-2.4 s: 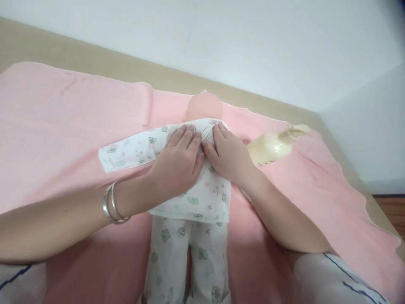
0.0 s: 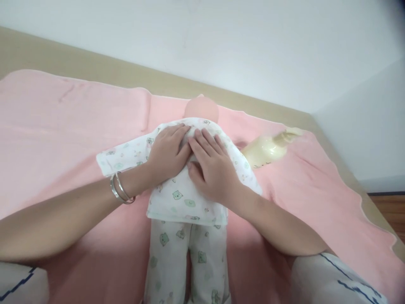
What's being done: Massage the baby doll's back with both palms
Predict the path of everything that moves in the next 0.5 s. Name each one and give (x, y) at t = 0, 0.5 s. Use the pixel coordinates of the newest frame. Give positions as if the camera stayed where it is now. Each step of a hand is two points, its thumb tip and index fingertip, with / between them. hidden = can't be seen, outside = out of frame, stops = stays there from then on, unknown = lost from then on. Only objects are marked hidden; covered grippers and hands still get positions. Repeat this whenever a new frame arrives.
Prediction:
right hand: (192, 163)/(188, 138) (265, 141)/(259, 85)

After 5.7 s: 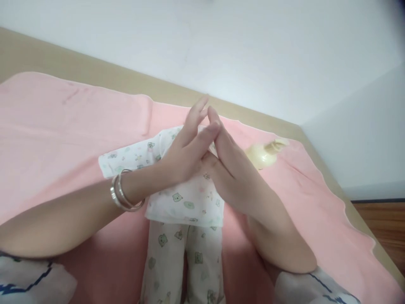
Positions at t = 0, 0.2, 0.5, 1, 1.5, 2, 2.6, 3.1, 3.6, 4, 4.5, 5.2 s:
right hand: (203, 149)/(202, 100) (203, 144)/(197, 112) (196, 148)/(187, 133) (204, 149)/(198, 136) (200, 152)/(195, 135) (191, 165)/(186, 143) (192, 163)/(190, 142) (202, 156)/(206, 138) (207, 153)/(209, 136) (202, 161)/(205, 141) (209, 150)/(204, 134) (202, 160)/(200, 140)

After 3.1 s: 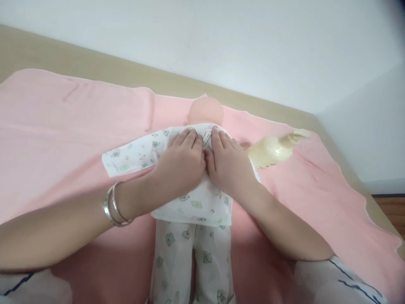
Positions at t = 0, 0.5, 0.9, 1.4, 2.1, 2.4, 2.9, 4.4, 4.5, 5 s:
left hand: (201, 155)/(202, 143) (201, 148)/(196, 134) (199, 143)/(199, 131) (198, 140)/(195, 128) (198, 147)/(198, 138) (195, 137)/(195, 136) (199, 155)/(200, 137) (198, 144)/(197, 130) (196, 147)/(199, 131) (195, 149)/(198, 127)
right hand: (208, 151)/(212, 132) (213, 147)/(215, 129) (208, 156)/(210, 135) (215, 145)/(210, 126) (208, 155)/(205, 133) (204, 163)/(200, 138) (208, 157)/(200, 134) (214, 151)/(201, 133) (214, 151)/(201, 132) (208, 157)/(200, 133)

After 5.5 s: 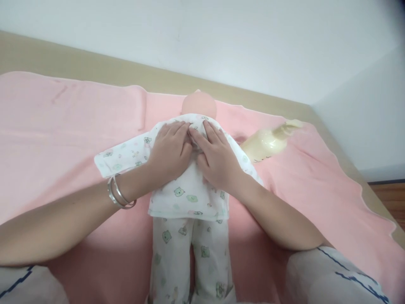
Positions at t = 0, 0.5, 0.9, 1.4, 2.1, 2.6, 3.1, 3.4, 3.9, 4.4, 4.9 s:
left hand: (186, 139)/(190, 127) (193, 150)/(197, 131) (187, 140)/(192, 125) (189, 139)/(194, 126) (194, 153)/(200, 135) (194, 152)/(199, 135) (192, 152)/(198, 136) (192, 152)/(198, 136) (192, 153)/(198, 135) (188, 145)/(192, 127) (193, 149)/(194, 131)
right hand: (201, 152)/(189, 129) (204, 148)/(194, 126) (197, 156)/(192, 133) (200, 144)/(198, 122) (200, 143)/(198, 123) (201, 142)/(197, 124) (201, 143)/(197, 125) (201, 143)/(197, 125) (201, 143)/(198, 126) (200, 157)/(202, 136) (200, 144)/(200, 125)

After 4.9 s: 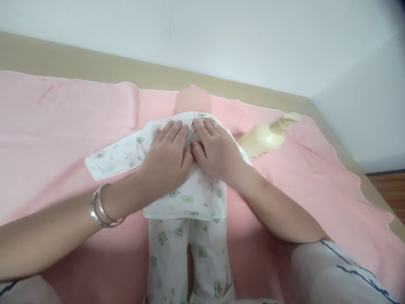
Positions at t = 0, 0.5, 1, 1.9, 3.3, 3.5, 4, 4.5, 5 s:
left hand: (187, 148)/(188, 129) (183, 139)/(188, 125) (186, 142)/(189, 130) (186, 144)/(188, 129) (182, 138)/(188, 125) stops
right hand: (195, 142)/(194, 122) (195, 148)/(195, 129) (195, 142)/(199, 122) (196, 142)/(197, 125) (195, 149)/(185, 122) (192, 153)/(183, 129) (196, 150)/(186, 114) (194, 150)/(186, 116) (188, 154)/(181, 132)

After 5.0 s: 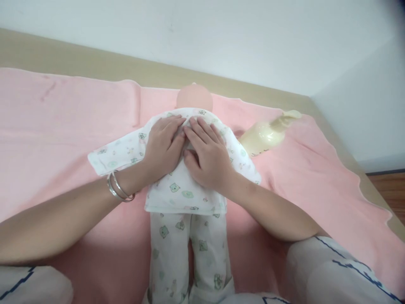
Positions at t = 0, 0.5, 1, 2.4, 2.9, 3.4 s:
left hand: (182, 133)/(189, 122) (182, 131)/(189, 122) (181, 129)/(188, 122) (177, 131)/(187, 122) (207, 104)/(217, 115) (272, 67)/(288, 97)
right hand: (189, 150)/(182, 129) (188, 150)/(182, 129) (189, 150)/(182, 129) (190, 149)/(180, 134) (238, 120)/(223, 79) (291, 68)/(253, 76)

